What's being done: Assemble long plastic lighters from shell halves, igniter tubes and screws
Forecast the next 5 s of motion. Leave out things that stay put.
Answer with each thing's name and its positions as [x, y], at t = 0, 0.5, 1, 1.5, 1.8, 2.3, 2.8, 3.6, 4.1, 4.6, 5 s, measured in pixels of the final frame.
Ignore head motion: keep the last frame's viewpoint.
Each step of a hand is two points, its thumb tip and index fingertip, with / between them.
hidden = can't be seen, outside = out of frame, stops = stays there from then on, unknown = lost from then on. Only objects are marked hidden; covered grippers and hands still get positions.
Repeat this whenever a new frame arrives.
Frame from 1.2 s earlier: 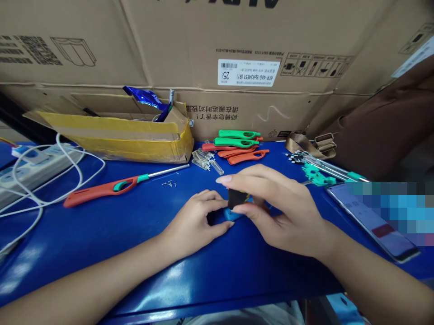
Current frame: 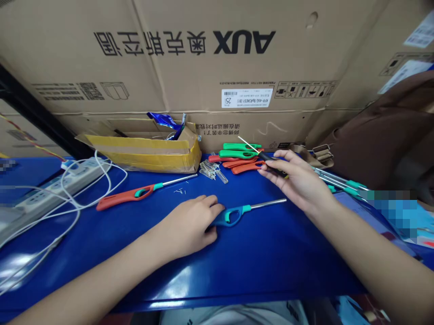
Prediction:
black and yellow screwdriver: [267, 162] [263, 172] [270, 167] [271, 168] [267, 164] [279, 177] [289, 170] [292, 175] stops
long blue lighter: [236, 213] [220, 222] [147, 183] [147, 183] [149, 183] [143, 184] stops
orange slotted shell half: hidden hidden hidden hidden hidden hidden hidden [250, 180] [239, 206] [245, 193] [237, 224]
orange shell half: hidden hidden hidden hidden hidden hidden hidden [250, 182] [241, 207] [240, 206] [234, 199]
left hand: [216, 226]/[227, 211] [215, 232]/[224, 221] [152, 191]/[154, 181] [155, 185]/[153, 182] [154, 183]/[156, 177] [223, 211]/[226, 213] [220, 207]/[224, 208] [222, 207]/[227, 208] [228, 213]/[232, 193] [225, 211]/[228, 191] [221, 206]/[224, 193]
right hand: [265, 162]/[277, 159] [262, 167]/[261, 167] [269, 163]/[268, 164] [268, 165]/[266, 165] [264, 169]/[262, 161] [282, 183]/[276, 179] [289, 173]/[286, 168] [264, 190]/[263, 190] [255, 211]/[257, 213] [257, 185]/[256, 186] [251, 209]/[251, 211]

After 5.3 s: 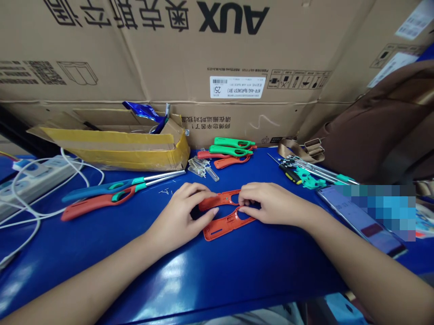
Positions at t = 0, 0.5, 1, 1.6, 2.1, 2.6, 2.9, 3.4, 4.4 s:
orange slotted shell half: [229, 225] [234, 215] [231, 212] [231, 212] [228, 209] [228, 208] [225, 208] stops
metal igniter tube with wires and teal tip: hidden hidden [322, 169] [323, 158] [260, 167] [246, 186] [250, 184] [248, 186] [249, 197]
left hand: [215, 210]/[220, 199] [213, 216]/[223, 208] [215, 211]/[222, 205] [218, 215]/[224, 207] [215, 217]/[221, 207] [216, 217]/[219, 207] [213, 216]/[216, 208] [215, 211]/[211, 196] [210, 202]/[214, 200]
right hand: [242, 209]/[244, 209] [247, 192]/[252, 192] [317, 173]/[314, 170] [318, 159]/[318, 157] [260, 169]/[256, 168] [241, 188]/[238, 188] [244, 188]/[244, 188] [246, 187]/[244, 191] [244, 200]/[245, 203]

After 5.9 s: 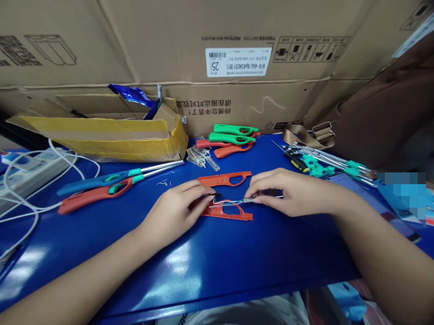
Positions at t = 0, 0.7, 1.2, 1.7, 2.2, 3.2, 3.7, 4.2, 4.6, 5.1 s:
orange slotted shell half: [223, 211] [220, 214] [221, 207] [221, 203] [221, 202] [221, 202] [221, 202] [221, 201] [215, 203] [213, 204]
metal igniter tube with wires and teal tip: [255, 200] [256, 209] [255, 208] [255, 202] [255, 201] [251, 203] [251, 201] [250, 201] [273, 194] [272, 195]
left hand: [211, 199]/[216, 197] [214, 212]/[221, 204] [216, 212]/[222, 198] [215, 210]/[218, 196] [216, 208]/[217, 196] [216, 208]/[216, 197] [216, 208]/[217, 196] [217, 208]/[217, 196] [216, 207]/[218, 197] [213, 209]/[219, 200]
right hand: [255, 201]/[246, 206] [262, 211]/[250, 215] [261, 209]/[250, 213] [257, 203]/[247, 207] [253, 203]/[244, 207] [256, 203]/[255, 210] [250, 200]/[247, 201] [243, 200]/[247, 199] [229, 210]/[220, 207] [223, 209]/[218, 208]

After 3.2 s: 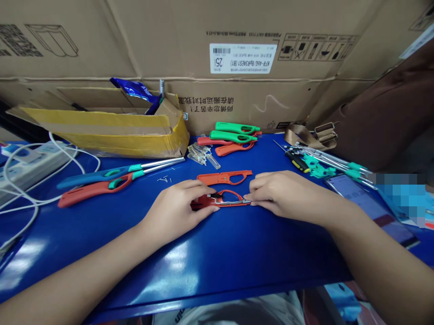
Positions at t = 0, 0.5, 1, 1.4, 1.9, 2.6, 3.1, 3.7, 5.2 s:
metal igniter tube with wires and teal tip: [251, 201] [251, 200] [249, 200] [273, 193] [272, 195] [277, 196] [251, 202] [249, 199] [239, 203]
right hand: [256, 202]/[255, 208] [250, 199]/[247, 200] [243, 198]/[247, 198] [229, 208]/[220, 205] [222, 207]/[218, 206] [223, 203]/[222, 207] [235, 215]/[233, 218] [244, 195]/[250, 196] [234, 199]/[226, 201]

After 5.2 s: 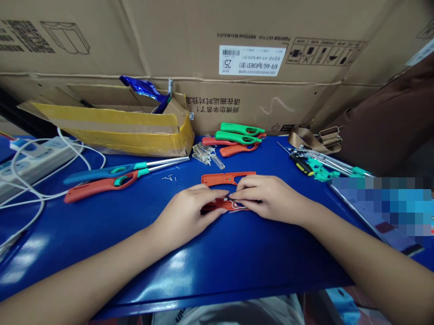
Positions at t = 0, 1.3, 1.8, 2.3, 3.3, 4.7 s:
metal igniter tube with wires and teal tip: [244, 204] [272, 202] stops
right hand: [239, 200]/[231, 202] [321, 175]/[312, 166] [325, 163]/[317, 159] [319, 161]/[309, 154] [295, 173]/[299, 167] [285, 177]/[288, 177]

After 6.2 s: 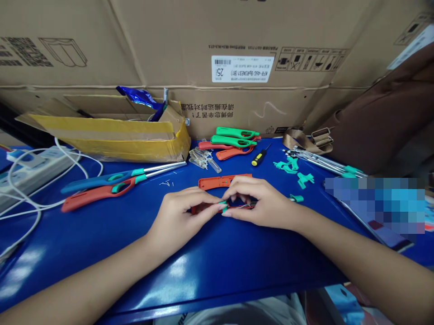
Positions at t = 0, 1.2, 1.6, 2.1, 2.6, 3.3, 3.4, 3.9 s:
small teal plastic trigger: [224, 206] [229, 194] [237, 198] [231, 203] [229, 203] [227, 204] stops
right hand: [225, 215]/[223, 206] [240, 196]/[238, 199] [245, 199]/[248, 203] [240, 206]/[241, 209] [239, 203]/[238, 208] [238, 204]/[238, 210] [239, 203]/[238, 210] [236, 206]/[237, 211]

